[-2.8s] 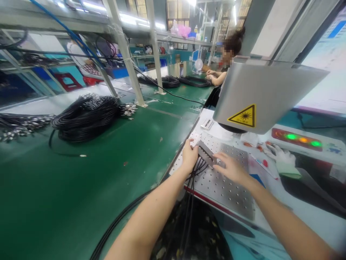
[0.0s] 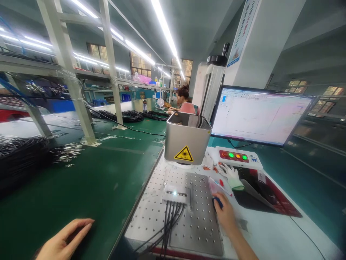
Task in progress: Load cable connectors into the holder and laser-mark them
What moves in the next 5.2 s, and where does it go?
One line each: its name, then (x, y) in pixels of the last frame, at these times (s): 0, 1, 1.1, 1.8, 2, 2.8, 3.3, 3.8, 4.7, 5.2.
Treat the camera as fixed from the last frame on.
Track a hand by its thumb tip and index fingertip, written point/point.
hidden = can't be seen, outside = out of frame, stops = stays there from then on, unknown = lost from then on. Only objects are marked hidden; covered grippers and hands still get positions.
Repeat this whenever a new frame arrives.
grooved metal holder base: (176, 198) (176, 198) (176, 198) (174, 198) (175, 198) outside outside outside outside outside
slotted metal holder cover: (177, 193) (177, 193) (177, 193) (175, 192) (176, 193) outside outside (4, 259) outside outside
small bunch of black cables: (171, 218) (171, 218) (171, 218) (169, 223) (170, 222) hidden hidden hidden outside hidden
right hand: (216, 199)/(212, 196) (217, 199)/(213, 195) (217, 199)/(213, 196) (187, 203)/(187, 189) (185, 203)/(186, 191) outside outside outside outside outside

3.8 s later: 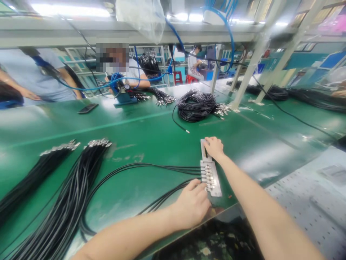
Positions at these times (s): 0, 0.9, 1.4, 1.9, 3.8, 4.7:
grooved metal holder base: (211, 178) (209, 179) (209, 179) (208, 179) hidden (210, 169)
small bunch of black cables: (176, 177) (180, 179) (181, 176) (182, 182) (40, 169) hidden
left hand: (209, 202)/(205, 205) (191, 174)/(188, 172) (196, 162)/(188, 163) (191, 191)/(190, 182) (30, 158)/(22, 164) (179, 137)/(176, 132)
right hand: (205, 140)/(204, 138) (214, 192)/(209, 159) stops

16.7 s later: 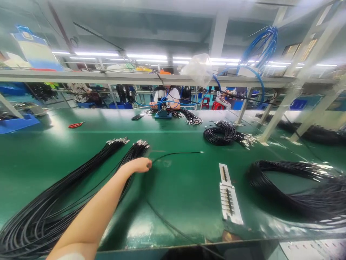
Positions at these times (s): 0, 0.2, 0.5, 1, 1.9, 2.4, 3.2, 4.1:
large looped bundle of black cables: (295, 192) (295, 192) (295, 192) (295, 192) (301, 192) (306, 191) (308, 187) (328, 191)
single black cable: (150, 165) (148, 162) (146, 169) (198, 162) hidden hidden hidden hidden
left hand: (149, 167)/(152, 167) (174, 162)/(176, 156) (193, 156)/(192, 154) (222, 129)/(219, 130) (340, 153)/outside (251, 175)/(255, 172) (259, 187)/(271, 183) (273, 156)/(275, 170)

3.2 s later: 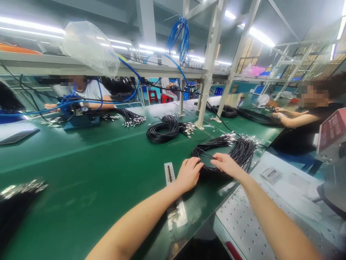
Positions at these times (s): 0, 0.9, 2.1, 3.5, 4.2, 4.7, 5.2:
large looped bundle of black cables: (224, 157) (232, 157) (227, 165) stops
few black cables with metal connectors: hidden (203, 161) (156, 175) (176, 202) (49, 247) (85, 213) outside
left hand: (197, 173)/(204, 165) (201, 141)/(205, 152) (162, 156)/(164, 160) (176, 214)/(171, 223) unknown
right hand: (210, 161)/(214, 163) (212, 181)/(216, 187) unknown

